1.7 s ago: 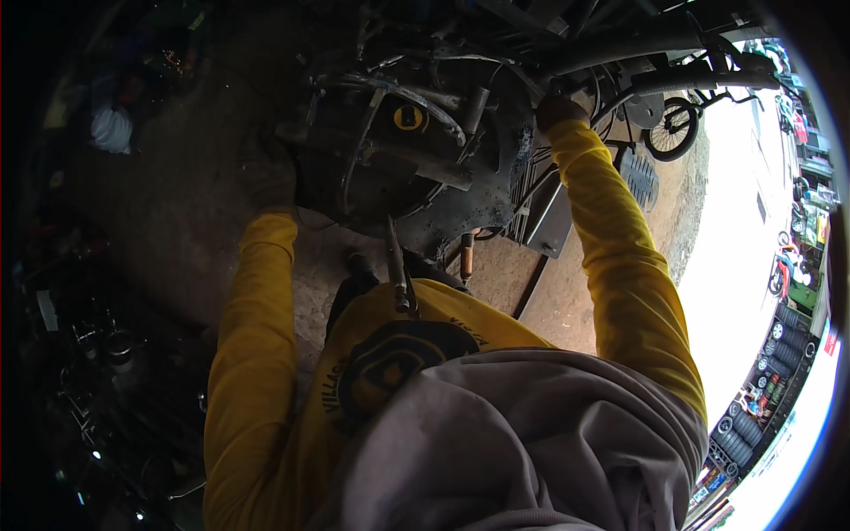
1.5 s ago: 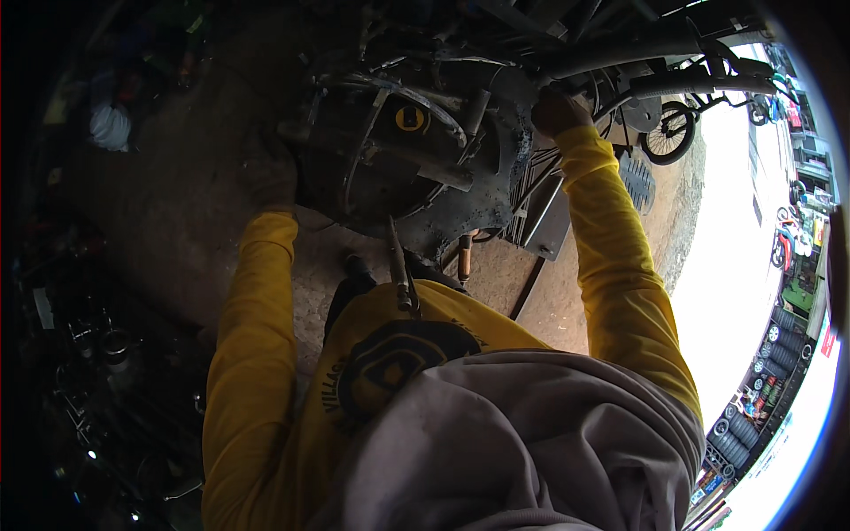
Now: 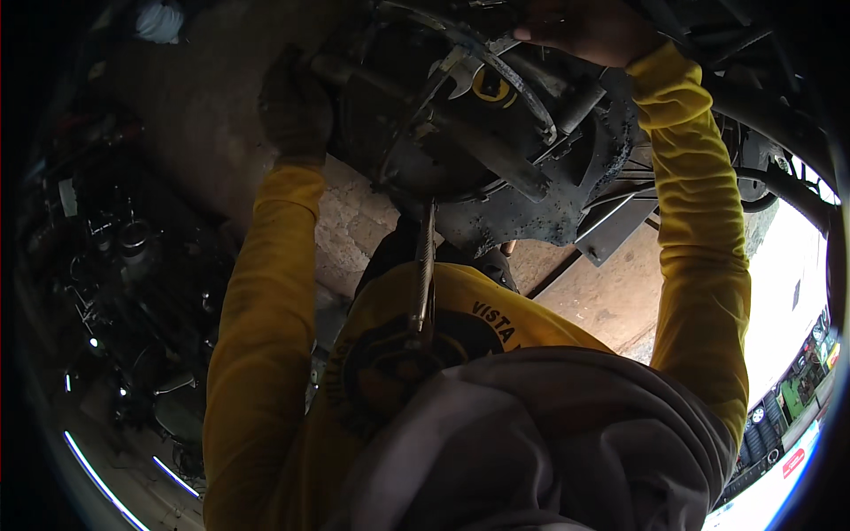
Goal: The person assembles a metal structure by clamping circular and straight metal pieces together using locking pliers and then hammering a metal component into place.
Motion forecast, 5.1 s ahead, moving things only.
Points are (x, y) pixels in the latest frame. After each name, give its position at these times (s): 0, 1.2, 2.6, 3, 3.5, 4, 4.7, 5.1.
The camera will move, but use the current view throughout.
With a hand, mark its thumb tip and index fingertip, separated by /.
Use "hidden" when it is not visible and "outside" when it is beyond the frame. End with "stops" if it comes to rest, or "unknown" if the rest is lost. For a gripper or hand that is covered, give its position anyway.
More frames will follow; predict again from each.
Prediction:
steel open-end wrench: (489, 56) (507, 74) (503, 71) (467, 56) (435, 57) (491, 92) (456, 63) (432, 58)
right hand: (527, 35)/(538, 23) (542, 61)/(549, 59) (543, 52)/(557, 54) (491, 31)/(505, 11) (427, 31)/outside (521, 66)/(537, 64) (466, 20)/outside (433, 26)/outside

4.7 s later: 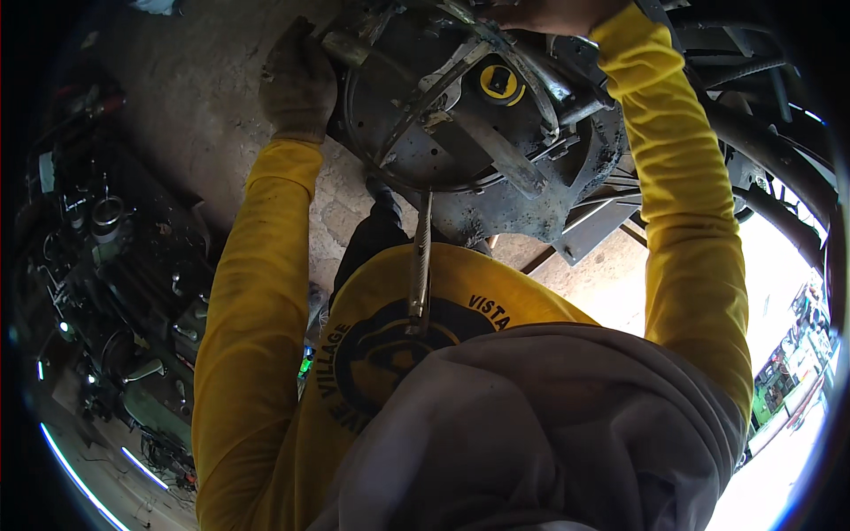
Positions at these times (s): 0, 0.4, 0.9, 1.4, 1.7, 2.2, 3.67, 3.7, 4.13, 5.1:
steel open-end wrench: (470, 56) (446, 47) (514, 74) (471, 51) (458, 49) (545, 48) (484, 53) (483, 52) (469, 66) (502, 89)
right hand: (488, 16)/outside (454, 16)/outside (557, 68)/(571, 67) (496, 12)/outside (475, 15)/(493, 6) (588, 56)/(606, 52) (525, 31)/(550, 23) (517, 27)/(542, 19) (488, 28)/(487, 15) (536, 76)/(551, 75)

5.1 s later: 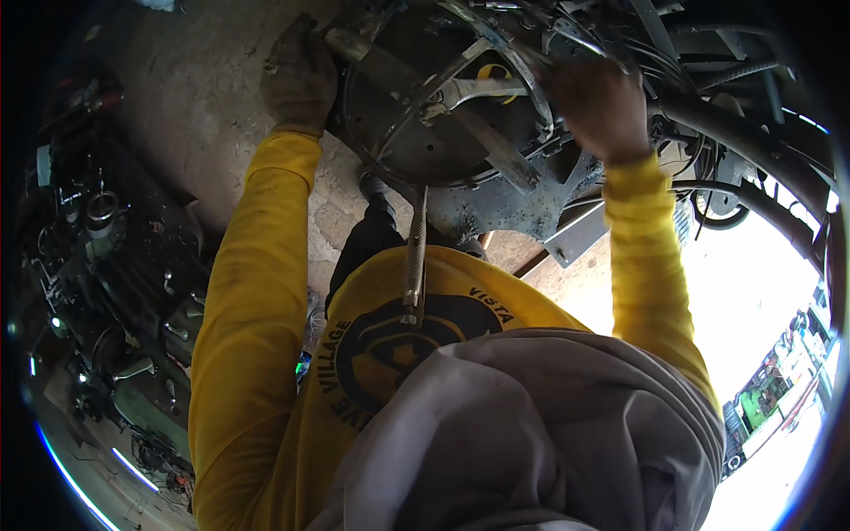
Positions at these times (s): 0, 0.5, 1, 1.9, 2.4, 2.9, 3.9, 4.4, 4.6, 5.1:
steel open-end wrench: (497, 88) (492, 46) (465, 50) (502, 82) (471, 54) (499, 94) (459, 46) (502, 95) (501, 95) (515, 62)
right hand: (530, 75)/(545, 74) (536, 18)/(560, 21) (494, 8)/outside (543, 67)/(567, 75) (496, 20)/(520, 0) (536, 76)/(555, 80) (472, 7)/outside (542, 81)/(563, 92) (548, 82)/(568, 96) (550, 58)/(572, 63)

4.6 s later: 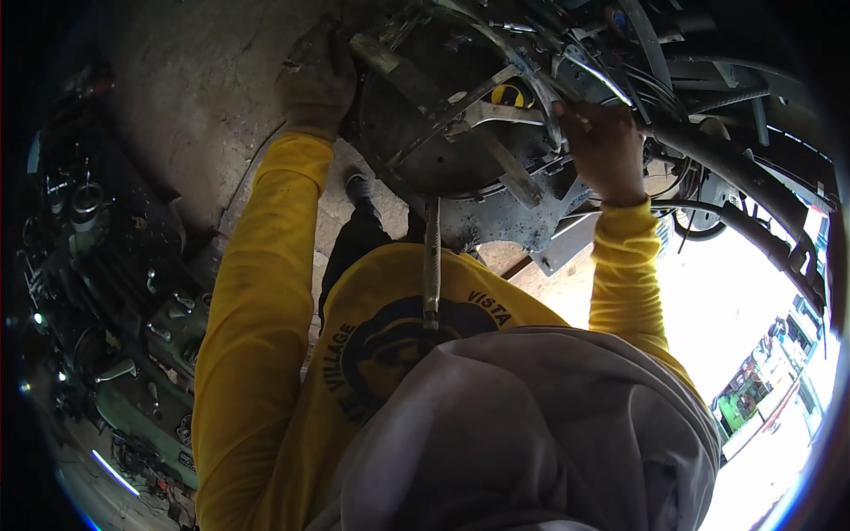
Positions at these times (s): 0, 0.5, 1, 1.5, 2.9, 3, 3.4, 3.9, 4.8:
steel open-end wrench: (513, 114) (529, 85) (513, 84) (495, 73) (553, 45) (564, 48) (562, 49) (562, 49) hidden
right hand: (558, 107)/(574, 119) (562, 84)/(580, 89) (549, 77)/(569, 71) (534, 52)/(557, 46) (587, 52)/(589, 37) (601, 50)/(610, 39) (597, 71)/(608, 56) (605, 78)/(611, 49) outside

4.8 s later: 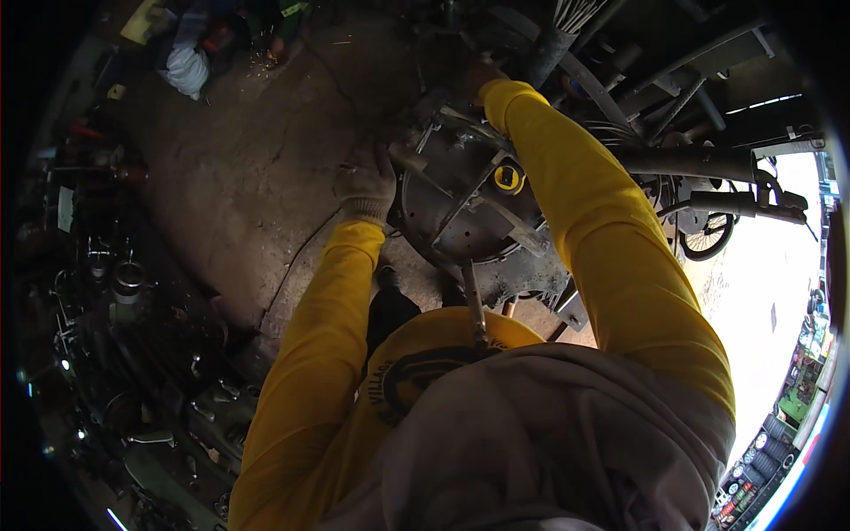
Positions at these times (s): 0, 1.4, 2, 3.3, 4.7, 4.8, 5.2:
silver locking pliers: hidden (376, 304) (395, 283) (377, 300) (364, 301) (367, 293) (364, 293)
left hand: (380, 151)/(376, 139) (378, 316)/(391, 310) (367, 296)/(400, 290) (345, 310)/(379, 312) (326, 310)/(376, 312) (329, 309)/(377, 306) (339, 309)/(366, 312)
right hand: (471, 90)/(476, 73) (334, 362)/(406, 311) (358, 311)/(385, 290) (327, 306)/(324, 296) (314, 298)/(301, 295) (316, 298)/(303, 292) (313, 289)/(309, 293)

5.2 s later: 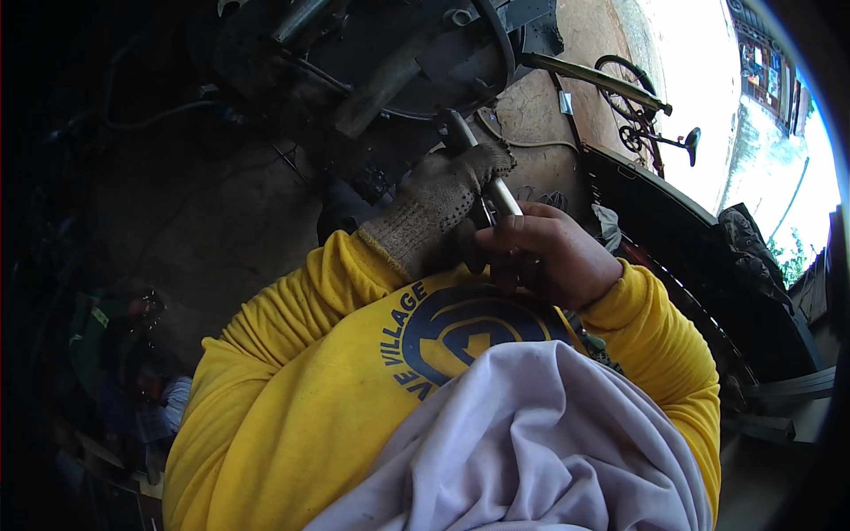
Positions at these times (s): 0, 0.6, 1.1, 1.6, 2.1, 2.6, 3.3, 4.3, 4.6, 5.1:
silver locking pliers: (483, 170) (491, 182) (499, 189) (508, 195) (497, 183) (497, 181) (495, 178) (489, 177) (495, 181) (500, 184)
left hand: (497, 205)/(497, 171) (483, 152)/(494, 176) (512, 196)/(507, 180) (526, 220)/(500, 156) (509, 194)/(485, 158) (499, 209)/(499, 158) (490, 215)/(503, 149) (496, 218)/(502, 155) (500, 226)/(501, 158) (503, 218)/(498, 154)
right hand: (489, 242)/(480, 245) (534, 230)/(496, 228) (505, 250)/(502, 220) (552, 255)/(564, 251) (553, 217)/(497, 199) (530, 220)/(493, 225) (516, 236)/(493, 245) (504, 266)/(488, 268) (503, 247)/(490, 264) (557, 235)/(539, 283)

